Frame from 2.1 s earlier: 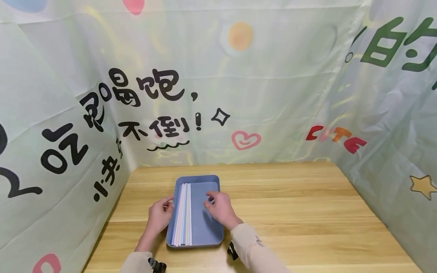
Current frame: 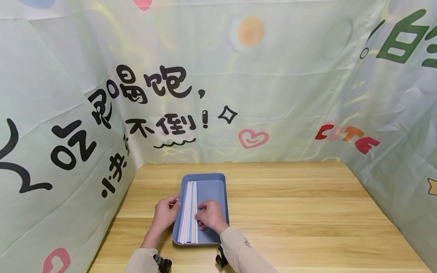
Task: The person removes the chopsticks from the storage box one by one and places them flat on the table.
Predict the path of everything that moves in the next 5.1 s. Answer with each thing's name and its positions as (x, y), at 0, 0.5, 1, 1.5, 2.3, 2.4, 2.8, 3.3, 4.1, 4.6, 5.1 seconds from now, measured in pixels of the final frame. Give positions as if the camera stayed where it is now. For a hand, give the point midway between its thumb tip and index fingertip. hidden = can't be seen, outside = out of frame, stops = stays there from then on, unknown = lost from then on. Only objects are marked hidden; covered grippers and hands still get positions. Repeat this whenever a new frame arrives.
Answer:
pink chopstick: (197, 212) (197, 211) (198, 212) (199, 212) (202, 211) (202, 211) (205, 209) (207, 203) (224, 198) (234, 199) (240, 202)
right hand: (199, 214) (199, 214) (200, 215) (201, 214) (205, 216) (205, 215) (207, 212) (210, 205) (226, 199) (237, 201) (243, 204)

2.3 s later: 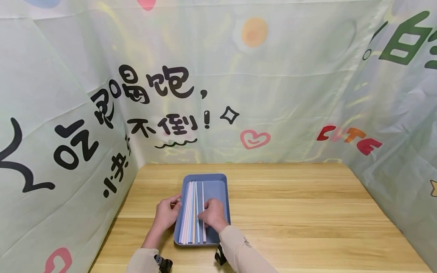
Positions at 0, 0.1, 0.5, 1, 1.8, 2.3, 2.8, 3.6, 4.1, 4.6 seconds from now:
pink chopstick: (203, 212) (204, 212) (206, 210) (209, 204) (226, 198) (236, 200) (241, 203) (243, 207) stops
right hand: (206, 216) (206, 216) (208, 212) (212, 205) (228, 199) (238, 201) (244, 205) (246, 208) stops

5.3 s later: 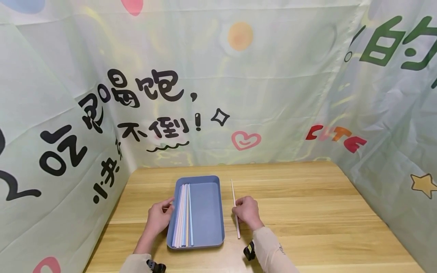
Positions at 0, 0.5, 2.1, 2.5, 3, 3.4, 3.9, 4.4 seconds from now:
right hand: (238, 209) (232, 203) (206, 209) (201, 215) (198, 218) (196, 219) stops

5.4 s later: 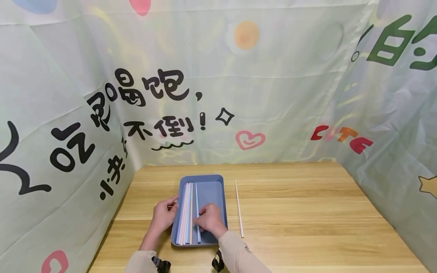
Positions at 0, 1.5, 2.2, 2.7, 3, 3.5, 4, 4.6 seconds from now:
light blue chopstick: (197, 212) (224, 195) (235, 195) (243, 199) (245, 203) (246, 205) stops
right hand: (200, 220) (227, 202) (240, 202) (248, 207) (250, 209) (251, 213) stops

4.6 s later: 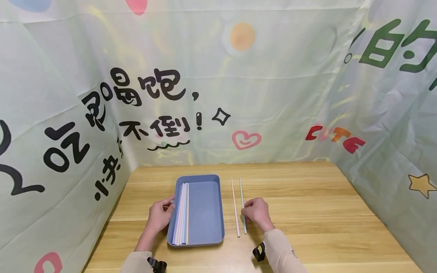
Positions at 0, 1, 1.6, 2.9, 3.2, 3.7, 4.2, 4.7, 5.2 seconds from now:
right hand: (248, 212) (225, 201) (216, 203) (196, 221) stops

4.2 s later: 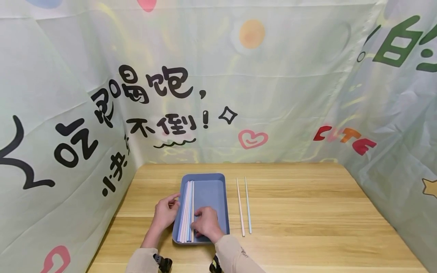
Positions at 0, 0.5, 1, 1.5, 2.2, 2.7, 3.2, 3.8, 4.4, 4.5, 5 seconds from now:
yellow chopstick: (193, 212) (194, 211) (195, 211) (196, 211) (200, 209) (204, 203) (212, 198) (226, 195) (240, 195) (242, 196) (249, 199)
right hand: (196, 223) (198, 222) (199, 223) (200, 222) (203, 220) (206, 212) (214, 207) (230, 204) (244, 203) (246, 204) (254, 207)

